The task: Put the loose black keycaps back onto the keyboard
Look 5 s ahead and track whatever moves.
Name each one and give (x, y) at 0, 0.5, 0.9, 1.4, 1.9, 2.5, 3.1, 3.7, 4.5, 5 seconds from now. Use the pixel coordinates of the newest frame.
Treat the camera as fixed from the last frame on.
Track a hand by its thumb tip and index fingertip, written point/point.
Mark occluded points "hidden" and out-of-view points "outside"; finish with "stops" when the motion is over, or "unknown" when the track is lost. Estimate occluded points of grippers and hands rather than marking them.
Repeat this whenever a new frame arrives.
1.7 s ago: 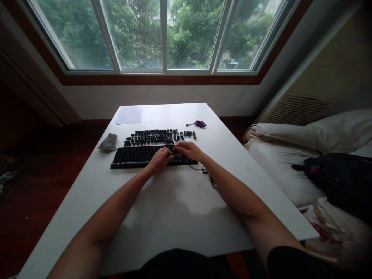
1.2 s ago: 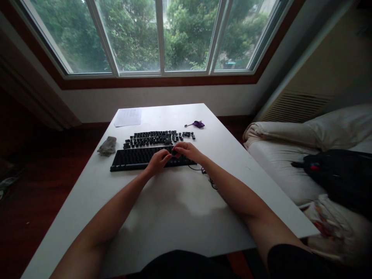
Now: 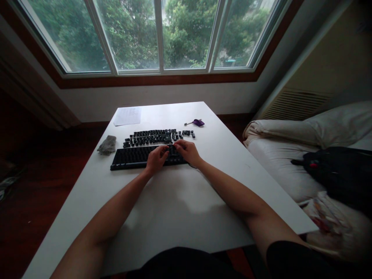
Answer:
right hand: (176, 146)/(174, 147) (178, 144)/(176, 146) (174, 150)/(172, 152) (173, 151)/(171, 153) (173, 152)/(172, 151) (172, 156)/(171, 151) stops

